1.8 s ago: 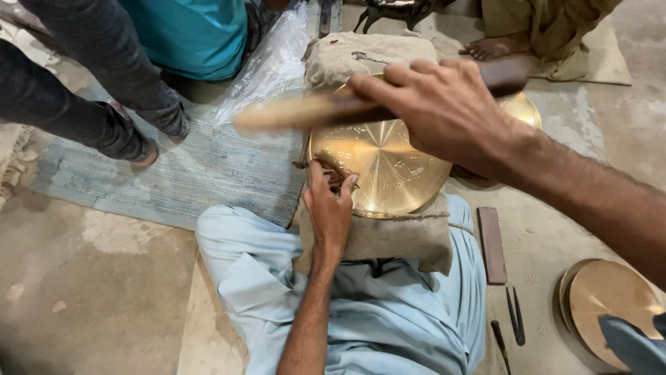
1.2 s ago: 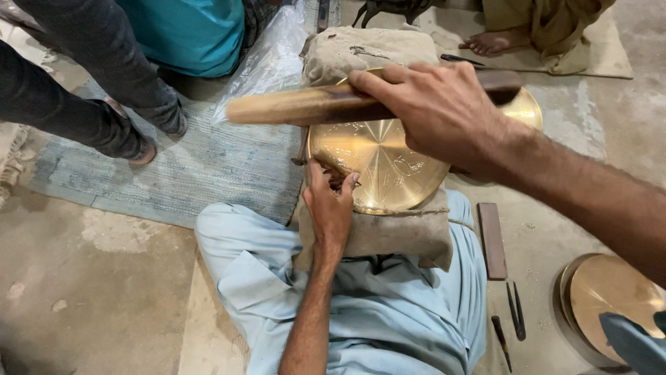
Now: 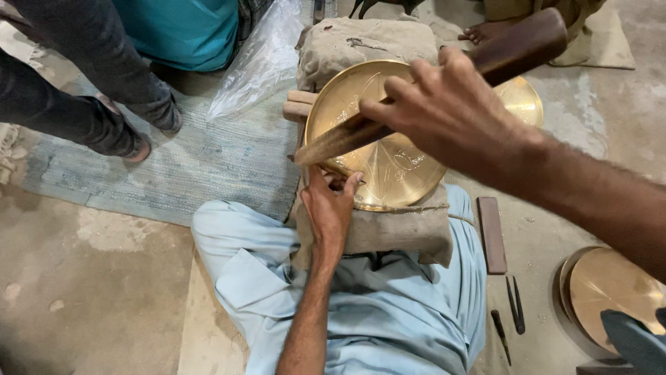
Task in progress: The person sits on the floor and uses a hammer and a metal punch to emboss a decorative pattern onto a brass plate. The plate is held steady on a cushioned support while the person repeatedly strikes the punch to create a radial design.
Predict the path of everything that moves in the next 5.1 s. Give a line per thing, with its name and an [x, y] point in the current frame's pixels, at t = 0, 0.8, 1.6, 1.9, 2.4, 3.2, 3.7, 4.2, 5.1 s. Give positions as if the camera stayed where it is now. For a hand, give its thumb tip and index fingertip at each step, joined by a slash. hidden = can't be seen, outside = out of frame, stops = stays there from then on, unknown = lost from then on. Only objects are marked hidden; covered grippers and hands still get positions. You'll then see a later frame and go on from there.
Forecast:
long wooden mallet stick: [435, 89] [458, 92] [476, 99] [462, 97] [464, 99] [480, 103] [447, 98] [431, 91] [516, 211]
small metal punch: [334, 168] [342, 158] [355, 152] [355, 153] [355, 153] [352, 156] [354, 156] [357, 156] [347, 131]
left hand: [359, 175]/[331, 160] [363, 173]/[340, 159] [367, 173]/[351, 150] [366, 174]/[353, 150] [367, 176]/[351, 152] [368, 177]/[350, 154] [370, 177]/[353, 160] [372, 178]/[353, 153] [361, 154]/[339, 113]
right hand: [401, 113]/[367, 93] [439, 105]/[402, 83] [469, 98]/[431, 81] [460, 102]/[427, 76] [469, 107]/[433, 73] [452, 114]/[422, 83] [448, 110]/[416, 88] [448, 111]/[422, 71] [463, 231]/[479, 218]

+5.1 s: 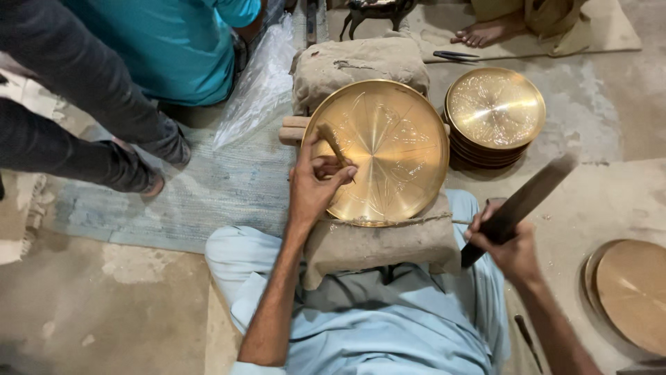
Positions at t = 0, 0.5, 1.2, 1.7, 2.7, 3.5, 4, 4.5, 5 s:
long wooden mallet stick: [517, 208] [523, 149] [468, 128] [470, 112] [470, 143] [486, 138] [473, 152] [468, 174] [475, 186]
small metal punch: [335, 148] [368, 144] [371, 149] [375, 146] [380, 151] [382, 156] [385, 158] [388, 162] [391, 166]
left hand: [352, 168]/[326, 131] [370, 167]/[366, 134] [366, 170]/[371, 137] [368, 170]/[372, 138] [368, 173]/[377, 140] [369, 178]/[381, 144] [371, 181]/[383, 146] [373, 183]/[387, 152] [371, 185]/[391, 155]
right hand: [466, 234]/[481, 218] [497, 205]/[512, 183] [481, 163]/[482, 113] [480, 159]/[490, 103] [487, 161]/[482, 124] [482, 177]/[490, 155] [490, 182]/[494, 151] [486, 193]/[482, 169] [481, 211]/[479, 180]

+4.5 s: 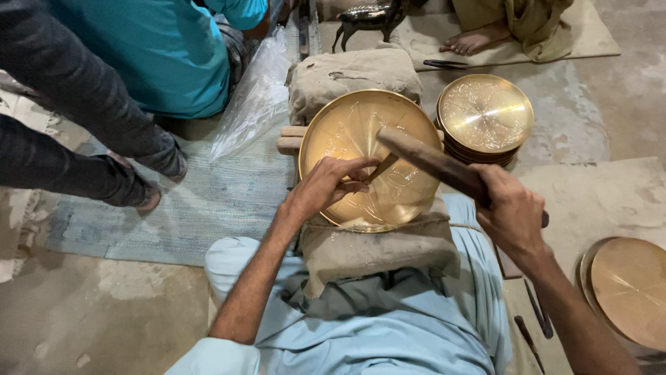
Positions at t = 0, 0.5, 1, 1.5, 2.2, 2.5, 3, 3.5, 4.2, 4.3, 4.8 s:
long wooden mallet stick: [461, 177] [468, 188] [496, 156] [466, 188] [457, 206] [456, 203] [483, 195] [414, 139] [404, 98] [372, 101] [389, 102]
small metal punch: [382, 168] [385, 172] [384, 172] [386, 176] [386, 182] [363, 168] [318, 167] stops
left hand: [369, 189]/[380, 158] [367, 191]/[385, 161] [364, 191]/[384, 159] [365, 196]/[386, 165] [363, 198]/[385, 172] [355, 188]/[372, 160] [335, 182]/[313, 162] [333, 180]/[303, 161] [335, 180]/[308, 163] [336, 179]/[312, 169] [336, 181]/[314, 165]
right hand: [479, 194]/[474, 172] [475, 212]/[472, 183] [467, 205]/[480, 183] [477, 215]/[479, 191] [477, 236]/[474, 209] [480, 239]/[478, 213] [461, 225]/[467, 223] [441, 172]/[425, 127] [394, 107]/[342, 96] [373, 104]/[335, 83] [386, 106]/[341, 90]

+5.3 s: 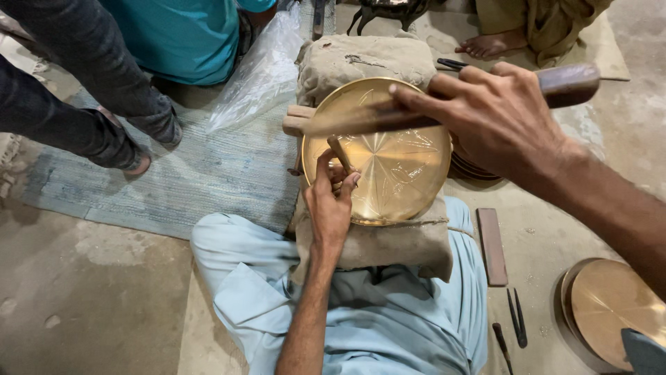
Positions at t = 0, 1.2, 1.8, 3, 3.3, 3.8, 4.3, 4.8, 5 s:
long wooden mallet stick: [453, 106] [436, 106] [458, 123] [458, 118] [463, 118] [400, 95] [412, 98] [439, 105] [459, 111]
right hand: [442, 109]/[396, 86] [450, 129]/[427, 79] [450, 128]/[410, 99] [457, 136]/[428, 94] [458, 123]/[424, 101] [427, 112]/[391, 69] [433, 107]/[400, 72] [443, 110]/[414, 81] [453, 111]/[411, 92]

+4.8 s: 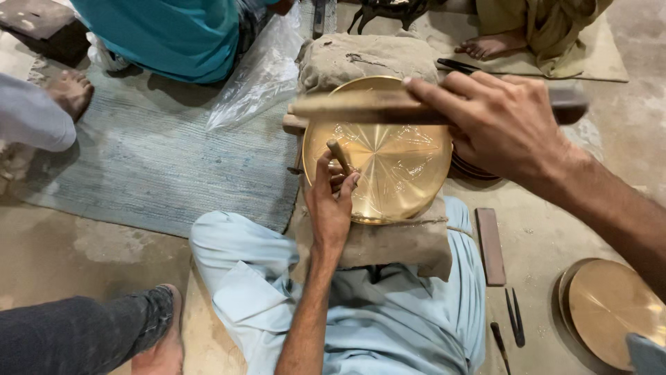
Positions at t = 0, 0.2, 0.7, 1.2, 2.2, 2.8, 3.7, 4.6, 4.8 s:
long wooden mallet stick: [439, 106] [460, 112] [459, 118] [462, 123] [420, 107] [459, 112] [434, 103] [400, 106] [411, 106]
left hand: [355, 174]/[337, 149] [357, 175]/[337, 151] [357, 177]/[340, 152] [360, 178]/[341, 152] [360, 179]/[341, 154] [347, 173]/[327, 147] [353, 172]/[333, 150] [351, 175]/[330, 160] [353, 176]/[330, 163]
right hand: [444, 111]/[414, 82] [453, 112]/[411, 92] [458, 116]/[416, 95] [454, 121]/[413, 101] [444, 128]/[418, 81] [474, 119]/[437, 86] [431, 107]/[397, 78] [420, 116]/[387, 83] [416, 111]/[383, 80]

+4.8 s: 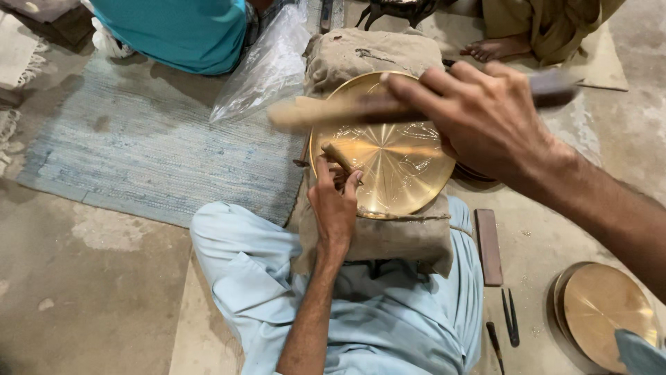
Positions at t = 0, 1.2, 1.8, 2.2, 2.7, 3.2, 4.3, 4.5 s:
long wooden mallet stick: [421, 103] [453, 109] [460, 116] [475, 134] [483, 130] [489, 142] [466, 155] [477, 145]
small metal punch: [339, 160] [343, 148] [359, 146] [367, 147] [364, 147] [356, 147] [381, 152] [356, 150]
left hand: [357, 172]/[335, 158] [357, 167]/[336, 137] [364, 170]/[355, 138] [362, 170]/[364, 140] [365, 173]/[360, 143] [363, 169]/[354, 139] [367, 176]/[377, 146] [362, 170]/[354, 142]
right hand: [425, 109]/[395, 76] [470, 127]/[443, 77] [474, 147]/[461, 95] [476, 150]/[454, 114] [480, 144]/[462, 123] [486, 155]/[458, 119] [476, 176]/[463, 138] [485, 160]/[468, 122]

